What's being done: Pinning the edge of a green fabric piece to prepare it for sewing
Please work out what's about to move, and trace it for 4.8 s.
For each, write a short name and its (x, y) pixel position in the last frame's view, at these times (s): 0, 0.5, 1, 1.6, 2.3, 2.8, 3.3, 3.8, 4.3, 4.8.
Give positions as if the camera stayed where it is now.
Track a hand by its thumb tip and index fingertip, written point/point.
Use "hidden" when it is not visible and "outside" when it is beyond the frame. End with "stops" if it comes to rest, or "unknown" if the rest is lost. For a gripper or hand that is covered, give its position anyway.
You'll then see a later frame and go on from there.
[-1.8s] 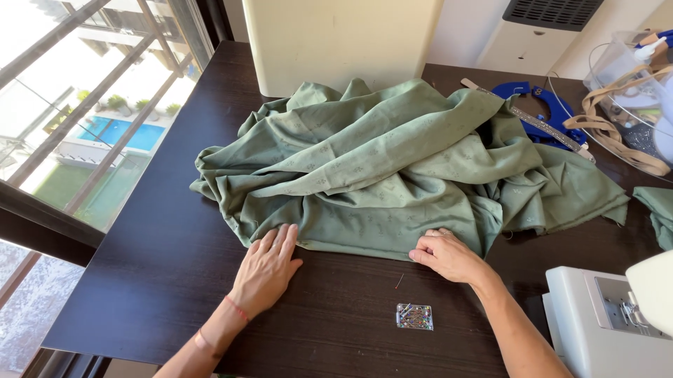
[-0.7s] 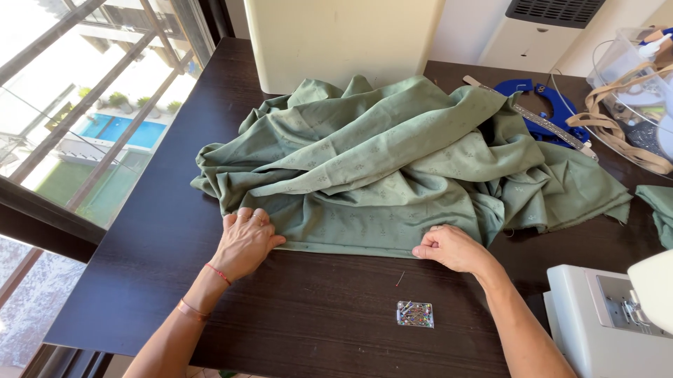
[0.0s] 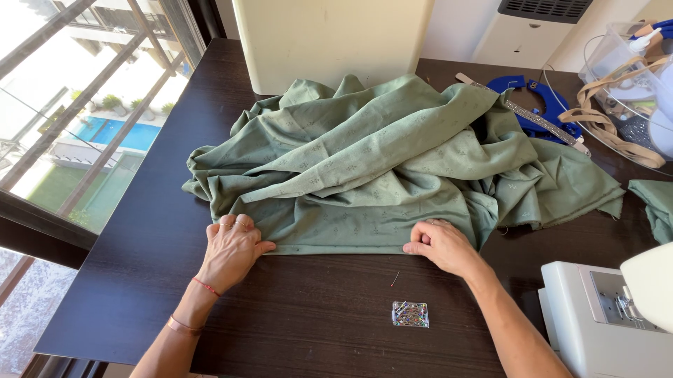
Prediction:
sewing pin: (395, 278) (395, 278) (395, 278) (395, 278) (395, 278) (395, 278) (395, 278) (395, 278) (400, 268) (404, 257)
left hand: (272, 246)/(254, 247) (271, 246)/(253, 247) (271, 247)/(253, 248) (269, 248)/(251, 248) (265, 246)/(248, 248) (267, 246)/(248, 250) (266, 252)/(248, 244) (389, 273)/(391, 256) (381, 270)/(393, 254) (381, 271)/(394, 252)
right hand: (405, 250)/(416, 249) (412, 257)/(422, 245) (413, 255)/(417, 248) (410, 252)/(406, 253) (410, 257)/(411, 254) (410, 256)/(419, 261) (405, 256)/(416, 256) (407, 252)/(410, 242) (405, 284)/(406, 290) (407, 279)/(405, 287)

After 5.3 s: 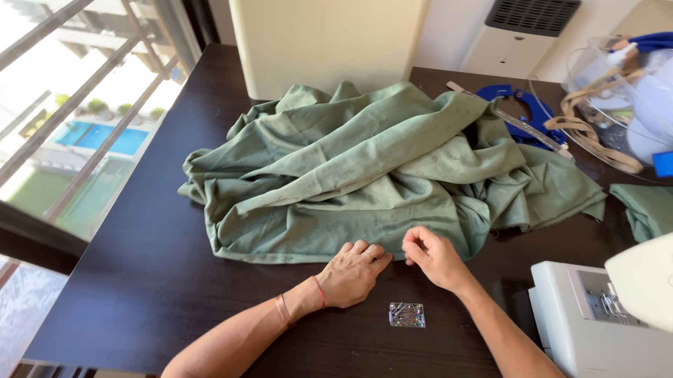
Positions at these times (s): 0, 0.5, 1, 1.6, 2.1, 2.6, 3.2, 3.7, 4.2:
left hand: (372, 275)/(387, 258) (375, 274)/(387, 259) (378, 272)/(385, 258) (377, 265)/(375, 260) (379, 249)/(381, 248) (284, 221)/(285, 217) (252, 204)/(256, 202) (273, 246)/(278, 234) (308, 242)/(314, 221)
right hand: (404, 245)/(405, 246) (404, 249)/(409, 248) (406, 254)/(407, 260) (401, 258)/(405, 257) (481, 239)/(465, 224) (443, 243)/(429, 218) (412, 249)/(432, 259) (400, 280)/(390, 257) (401, 250)/(408, 226)

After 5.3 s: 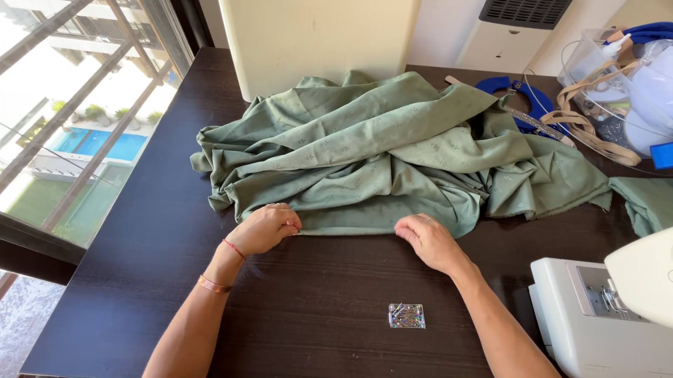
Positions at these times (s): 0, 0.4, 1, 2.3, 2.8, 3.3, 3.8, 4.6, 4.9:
left hand: (299, 232)/(297, 229) (294, 234)/(292, 231) (290, 243)/(288, 240) (288, 239)/(284, 236) (286, 234)/(283, 235) (287, 224)/(284, 225) (393, 269)/(386, 234) stops
right hand: (398, 229)/(396, 232) (396, 240)/(398, 235) (395, 237)/(398, 231) (394, 228)/(405, 235) (393, 226)/(406, 232) (392, 231)/(406, 233) (393, 228)/(404, 221) (399, 311)/(410, 313) (405, 305)/(405, 308)

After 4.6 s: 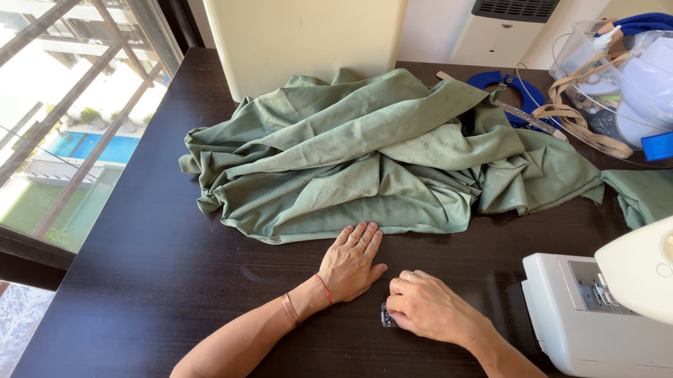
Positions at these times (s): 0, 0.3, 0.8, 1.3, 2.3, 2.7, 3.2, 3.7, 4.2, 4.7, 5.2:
sewing pin: hidden (392, 307) (383, 228) (383, 232) (376, 235) hidden hidden hidden hidden hidden hidden
left hand: (386, 267)/(380, 232) (386, 268)/(380, 232) (387, 269)/(376, 237) (387, 270)/(369, 234) (386, 272)/(370, 232) (341, 268)/(325, 226) (303, 241)/(285, 230) (306, 240)/(306, 233) (312, 250)/(314, 241) (311, 254)/(307, 252) (317, 253)/(304, 255)
right hand: (392, 311)/(402, 312) (396, 305)/(397, 308) (387, 226)/(391, 223) (390, 231)/(392, 226) (380, 236)/(383, 230) (416, 217)/(413, 205) (422, 239)/(416, 228) (399, 255)/(402, 251) (388, 261)/(391, 250) (387, 264)/(388, 264) (396, 257)/(405, 259)

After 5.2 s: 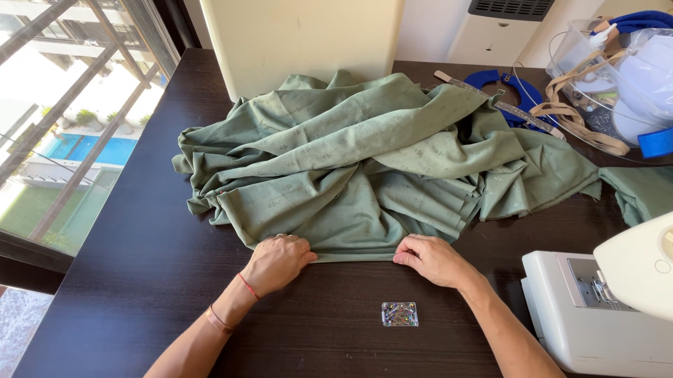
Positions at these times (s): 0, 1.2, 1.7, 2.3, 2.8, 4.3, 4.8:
left hand: (315, 254)/(302, 257) (310, 253)/(309, 222) (313, 258)/(315, 217) (378, 269)/(382, 264) stops
right hand: (394, 257)/(404, 259) (399, 254)/(413, 262) (396, 256)/(413, 261) (398, 265)/(408, 266) (388, 316)/(394, 316) (400, 260)/(406, 264) (400, 254)/(405, 262)

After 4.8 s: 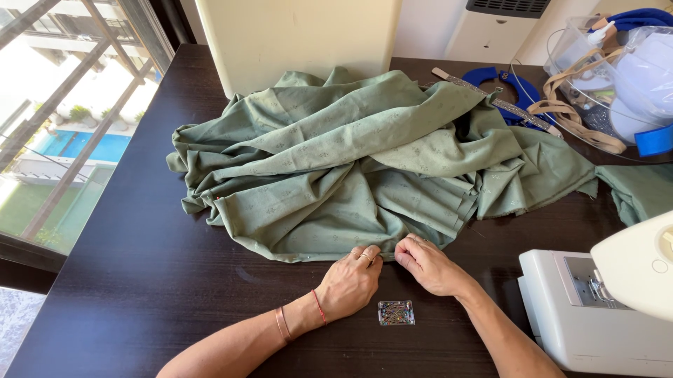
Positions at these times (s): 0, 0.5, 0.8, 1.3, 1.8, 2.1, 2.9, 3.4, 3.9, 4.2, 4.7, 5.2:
large green fabric: (364, 164) (363, 164) (363, 164) (363, 163) (363, 165) (365, 157) (362, 169) (363, 168) (395, 165) (393, 167) (363, 155) (370, 164)
left hand: (376, 273)/(378, 261) (377, 271)/(367, 273) (368, 267)/(363, 273) (367, 257)/(356, 262) (384, 263)/(372, 256) (349, 219)/(341, 213) (386, 244)/(374, 234) (378, 242)/(372, 234) (378, 233)/(375, 231) (361, 200)/(365, 191) (344, 181)/(308, 152) (314, 223)/(311, 221)
right hand: (398, 254)/(403, 261) (390, 257)/(392, 261) (398, 248)/(401, 258) (403, 289)/(406, 286) (431, 240)/(419, 235) (419, 224)/(420, 222) (381, 222)/(390, 177) (390, 180)/(396, 168) (428, 164)/(464, 135) (388, 220)/(392, 212) (428, 211)/(430, 218) (381, 269)/(385, 247)

